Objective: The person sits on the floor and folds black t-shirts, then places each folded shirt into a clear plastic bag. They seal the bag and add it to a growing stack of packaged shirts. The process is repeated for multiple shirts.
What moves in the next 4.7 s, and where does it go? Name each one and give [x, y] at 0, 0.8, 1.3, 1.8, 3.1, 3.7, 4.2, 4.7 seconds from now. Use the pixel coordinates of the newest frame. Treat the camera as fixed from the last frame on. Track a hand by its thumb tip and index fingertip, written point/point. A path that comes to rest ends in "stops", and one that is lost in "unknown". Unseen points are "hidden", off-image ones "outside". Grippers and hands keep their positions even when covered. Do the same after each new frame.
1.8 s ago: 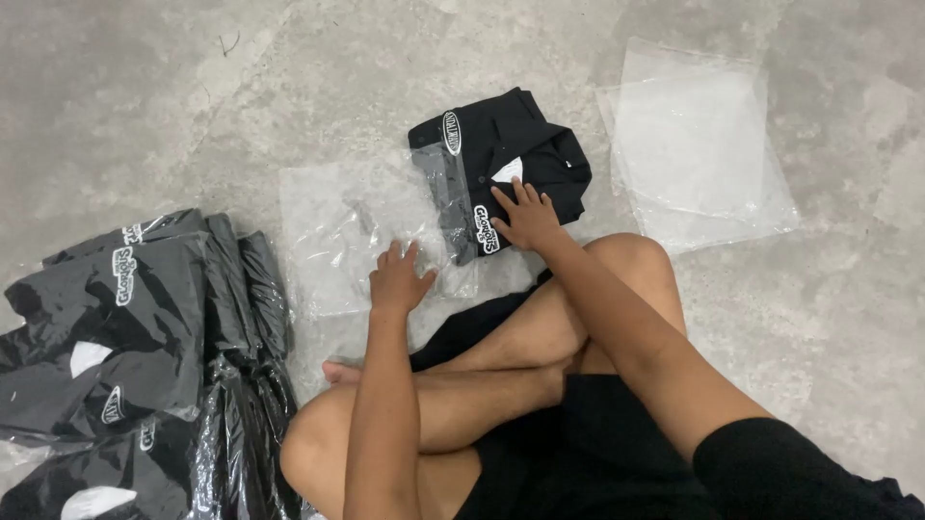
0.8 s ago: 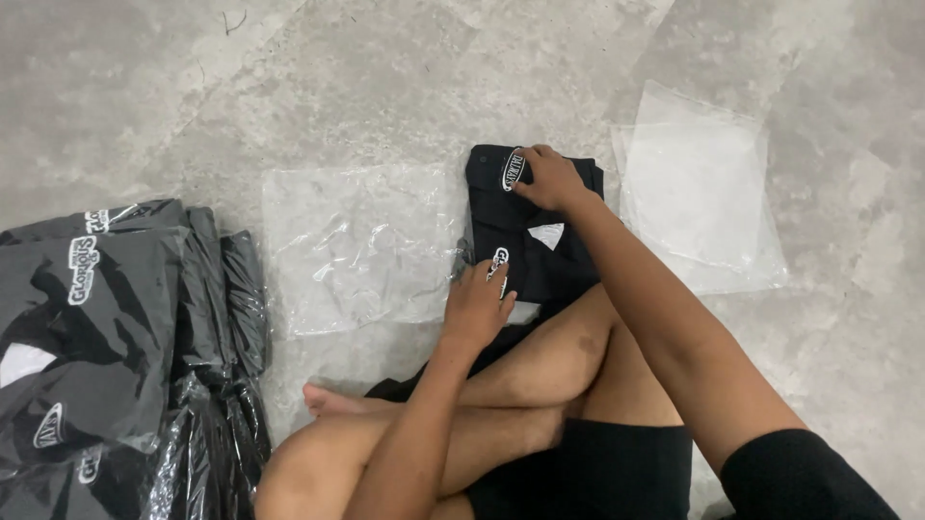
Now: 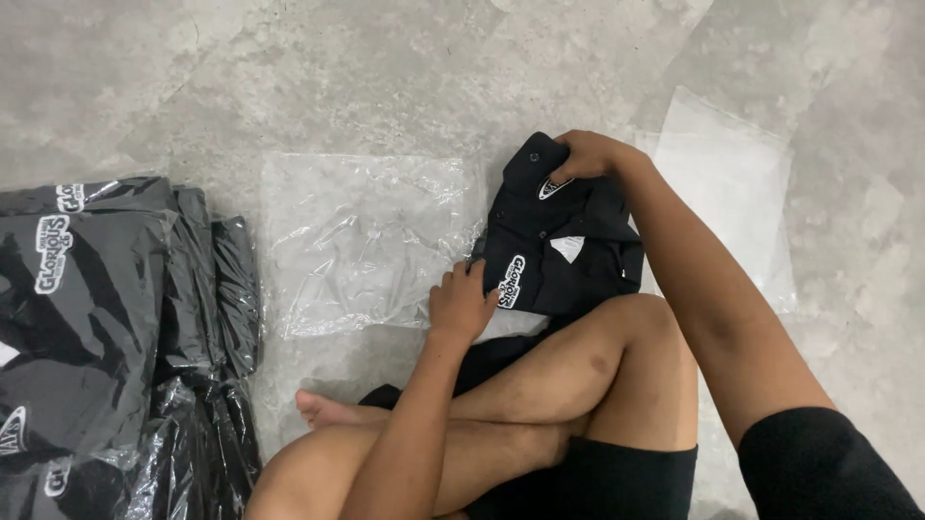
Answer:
folded black shirt with white logos: [556, 231] [585, 253] [563, 259] [575, 248] [564, 248] [545, 242] [524, 242] [497, 244]
clear plastic bag: [369, 244] [369, 244] [369, 244] [369, 244] [426, 216] [411, 186] [403, 175] [407, 171]
left hand: [495, 289]/[479, 262] [521, 294]/[502, 284] [519, 272]/[504, 279] [494, 307]/[466, 273] [498, 288]/[505, 281] [491, 279]/[504, 273] [504, 281]/[513, 279] [511, 289]/[517, 294]
right hand: [548, 184]/[544, 165] [630, 224]/[618, 202] [528, 308]/[532, 243] [552, 264]/[555, 215] [527, 267]/[526, 224] [500, 243]/[517, 218] [509, 225]/[522, 206] [492, 240]/[490, 215]

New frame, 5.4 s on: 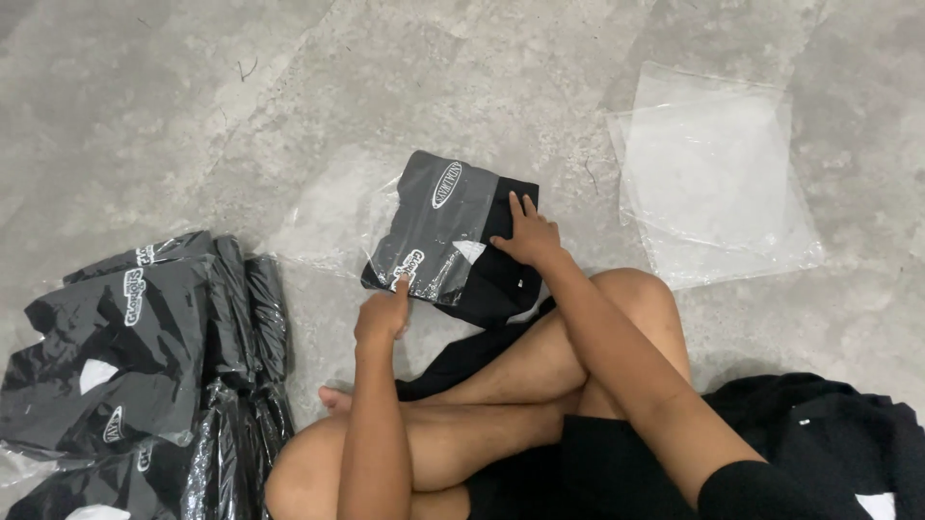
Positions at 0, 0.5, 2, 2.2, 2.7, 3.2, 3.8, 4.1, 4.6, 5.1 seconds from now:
folded black shirt with white logos: [455, 238] [440, 258] [438, 231] [438, 227] [439, 236] [433, 236] [407, 243] [439, 231] [440, 230] [450, 218]
clear plastic bag: [387, 220] [405, 204] [396, 185] [396, 194] [396, 202] [389, 204] [365, 208] [402, 196] [414, 185] [426, 185]
left hand: [407, 278]/[405, 315] [369, 261]/[365, 267] [380, 259]/[384, 266] [399, 267]/[402, 271] [397, 256]/[386, 265] [413, 259]/[366, 242] [477, 267]/[444, 226] [398, 245]/[364, 231] [386, 248]/[388, 256] [400, 248]/[417, 253]
right hand: [492, 241]/[512, 197] [519, 205]/[527, 187] [544, 204]/[516, 213] [491, 213]/[482, 228] [473, 241]/[473, 250] [467, 263]/[478, 233] [454, 285]/[451, 260] [468, 255]/[481, 231] [462, 251]/[460, 257] [485, 233]/[474, 234]

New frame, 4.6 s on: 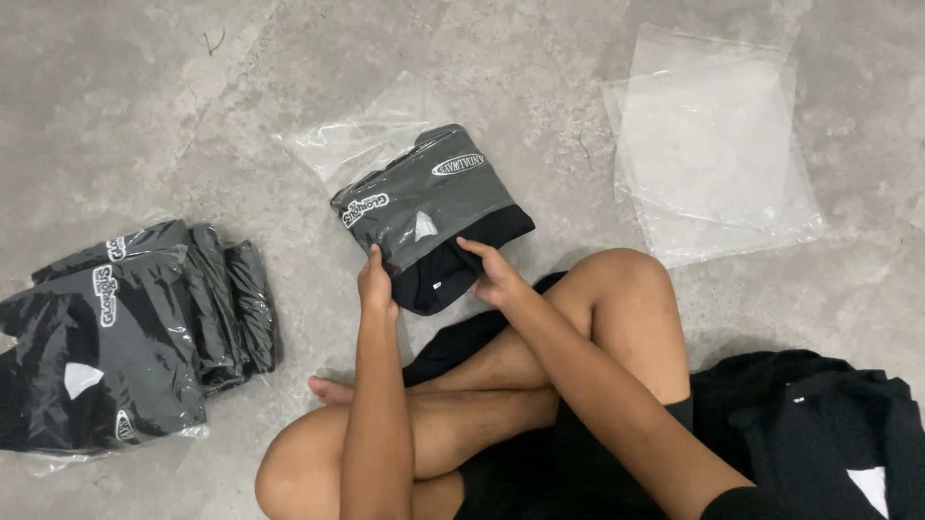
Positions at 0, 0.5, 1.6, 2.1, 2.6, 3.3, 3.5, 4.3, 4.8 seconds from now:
folded black shirt with white logos: [431, 215] [441, 202] [428, 203] [386, 227] [396, 221] [444, 193] [446, 191] [427, 220] [424, 213]
clear plastic bag: [402, 168] [415, 167] [396, 183] [363, 215] [370, 208] [426, 178] [431, 174] [420, 206] [417, 203]
left hand: [374, 237]/[378, 244] [390, 235]/[408, 240] [409, 247]/[355, 242] [453, 236]/[418, 202] [480, 247]/[472, 221] [416, 237]/[428, 238] [421, 234]/[436, 238] [374, 250]/[386, 251] [466, 243]/[421, 196]
right hand: [454, 237]/[453, 243] [478, 217]/[467, 217] [451, 244]/[469, 213] [438, 294]/[429, 268] [441, 258]/[447, 232] [470, 225]/[479, 210] [477, 218]/[479, 210] [450, 236]/[469, 230] [450, 234]/[462, 230]

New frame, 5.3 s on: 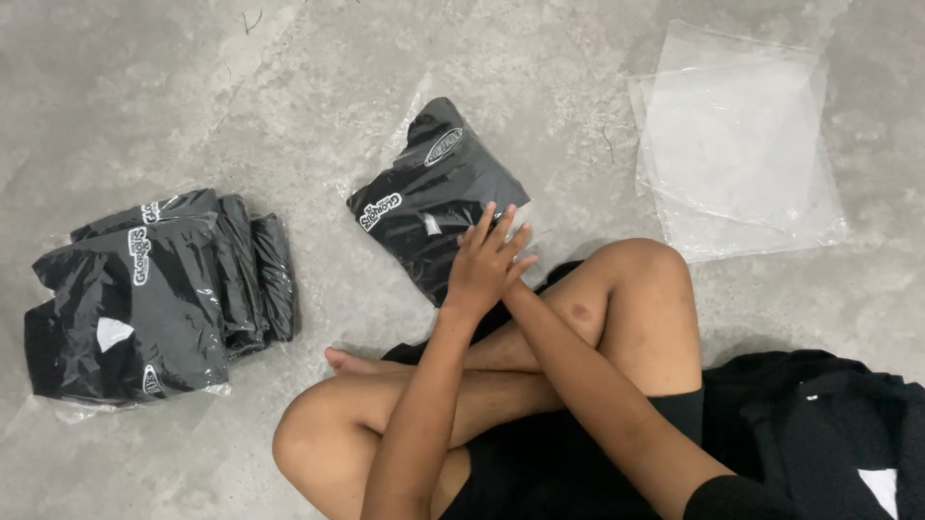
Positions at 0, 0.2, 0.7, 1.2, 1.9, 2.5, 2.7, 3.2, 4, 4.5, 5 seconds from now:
folded black shirt with white logos: [438, 199] [453, 192] [472, 182] [462, 186] [464, 171] [455, 185] [464, 179] [469, 173] [454, 182] [465, 178] [464, 177]
clear plastic bag: [435, 194] [450, 188] [472, 181] [462, 186] [464, 174] [456, 189] [465, 183] [470, 180] [455, 187] [466, 184] [467, 189]
left hand: [540, 256]/[531, 224] [433, 211]/[395, 193] [424, 218]/[444, 228] [402, 214]/[420, 214] [455, 212]/[422, 235] [495, 251]/[493, 242] [492, 236]/[477, 210] [420, 216]/[434, 221] [468, 243]/[469, 264] [445, 228]/[419, 211] [433, 233]/[419, 244]
right hand: [468, 211]/[484, 208] [474, 209]/[489, 205] [496, 200]/[494, 199] [464, 225]/[460, 230] [475, 197]/[464, 206] [473, 220]/[467, 224] [475, 218]/[468, 218] [487, 198]/[477, 201] [480, 214]/[486, 213] [503, 236]/[520, 230] [516, 220]/[513, 194]

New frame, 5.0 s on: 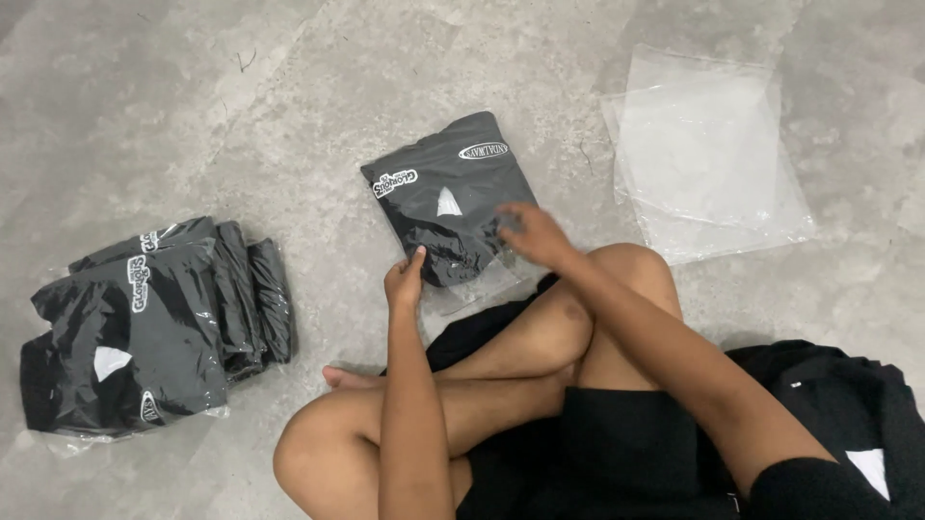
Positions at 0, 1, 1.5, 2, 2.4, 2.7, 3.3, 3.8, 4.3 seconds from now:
folded black shirt with white logos: [449, 195] [520, 163] [554, 164] [469, 203] [415, 204] stops
clear plastic bag: [452, 207] [523, 171] [554, 168] [469, 212] [418, 212] stops
left hand: [422, 250]/[409, 262] [402, 249]/[402, 255] [410, 248]/[417, 254] [411, 267]/[406, 271] [435, 258]/[417, 233] [472, 276]/[474, 253] [456, 270]/[457, 261] [456, 288]/[463, 271] [463, 292]/[461, 280]
right hand: [500, 231]/[496, 208] [567, 164]/[583, 160] [519, 199]/[530, 173] [516, 232]/[546, 220] [488, 245]/[479, 207] [503, 257]/[480, 240] [483, 303]/[486, 295] [477, 299]/[480, 296] [473, 276]/[475, 270]

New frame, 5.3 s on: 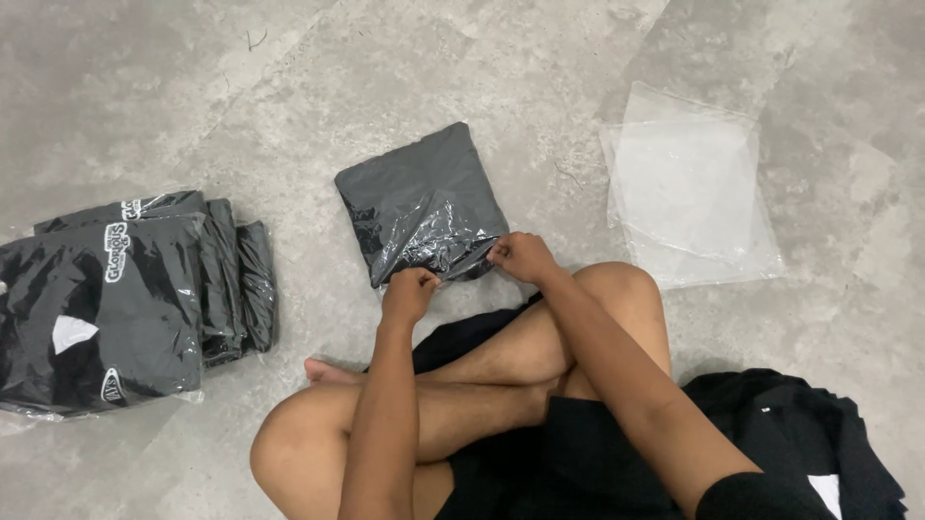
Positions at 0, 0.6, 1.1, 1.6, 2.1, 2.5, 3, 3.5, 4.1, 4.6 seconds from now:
left hand: [437, 281]/[439, 282] [406, 296]/[407, 294] [395, 292]/[393, 289] [381, 285]/[375, 288] [435, 272]/[433, 255] [462, 283]/[455, 256] [456, 282]/[449, 262] [451, 290]/[444, 267] [432, 282]/[425, 277] [439, 283]/[435, 269]
right hand: [489, 258]/[490, 258] [489, 247]/[495, 249] [490, 248]/[499, 246] [495, 244]/[498, 237] [486, 236]/[496, 234] [474, 260]/[473, 255] [473, 270]/[467, 260] [487, 261]/[484, 247] [494, 254]/[491, 247] [490, 253]/[489, 245]

